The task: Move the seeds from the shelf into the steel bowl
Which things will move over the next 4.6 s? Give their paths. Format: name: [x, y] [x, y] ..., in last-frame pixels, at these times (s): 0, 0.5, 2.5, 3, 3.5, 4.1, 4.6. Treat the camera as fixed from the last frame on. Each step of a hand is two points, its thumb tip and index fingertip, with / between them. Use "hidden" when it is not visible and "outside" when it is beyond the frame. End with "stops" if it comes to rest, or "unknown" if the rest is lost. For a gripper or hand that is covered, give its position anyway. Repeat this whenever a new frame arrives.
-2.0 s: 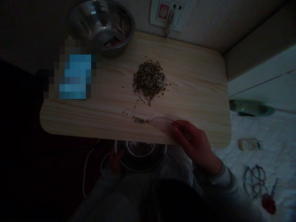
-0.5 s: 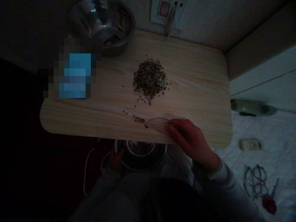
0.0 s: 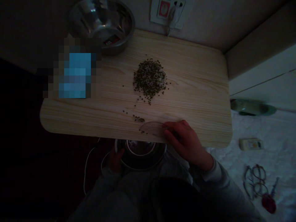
clear plastic scraper: [153, 129] [149, 132] [151, 130] [150, 135] [155, 131] [152, 134] [150, 133]
right hand: [167, 134]/[161, 128] [163, 137]/[157, 131] [165, 136]/[159, 129] [165, 142]/[159, 137] [169, 139]/[165, 132] [167, 140]/[160, 135] [164, 139]/[158, 134]

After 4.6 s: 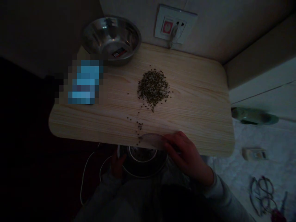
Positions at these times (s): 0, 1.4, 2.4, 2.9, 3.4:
clear plastic scraper: [153, 140] [158, 138] [155, 140] [155, 140] [156, 134]
right hand: [167, 146]/[161, 141] [172, 146]/[167, 139] [170, 148]/[165, 141] [168, 148]/[164, 141] [168, 142]/[165, 136]

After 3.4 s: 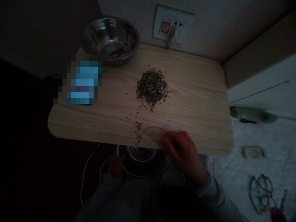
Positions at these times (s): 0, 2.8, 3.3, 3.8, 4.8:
wide steel bowl: [142, 155] [139, 164] [140, 162] [141, 179] outside
clear plastic scraper: [155, 134] [187, 130] stops
left hand: [125, 153]/[123, 145] [121, 165]/[123, 166] [122, 165]/[122, 163] unknown
right hand: [167, 142]/[164, 136] [199, 137]/[194, 132] [197, 135]/[194, 130] [197, 132]/[194, 130] [199, 131]/[195, 128]

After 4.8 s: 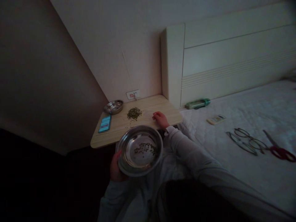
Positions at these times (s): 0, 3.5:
clear plastic scraper: [150, 116] [138, 129]
left hand: [123, 150]/[128, 152] [129, 155]/[130, 155]
right hand: [154, 114]/[153, 115] [142, 127]/[139, 126]

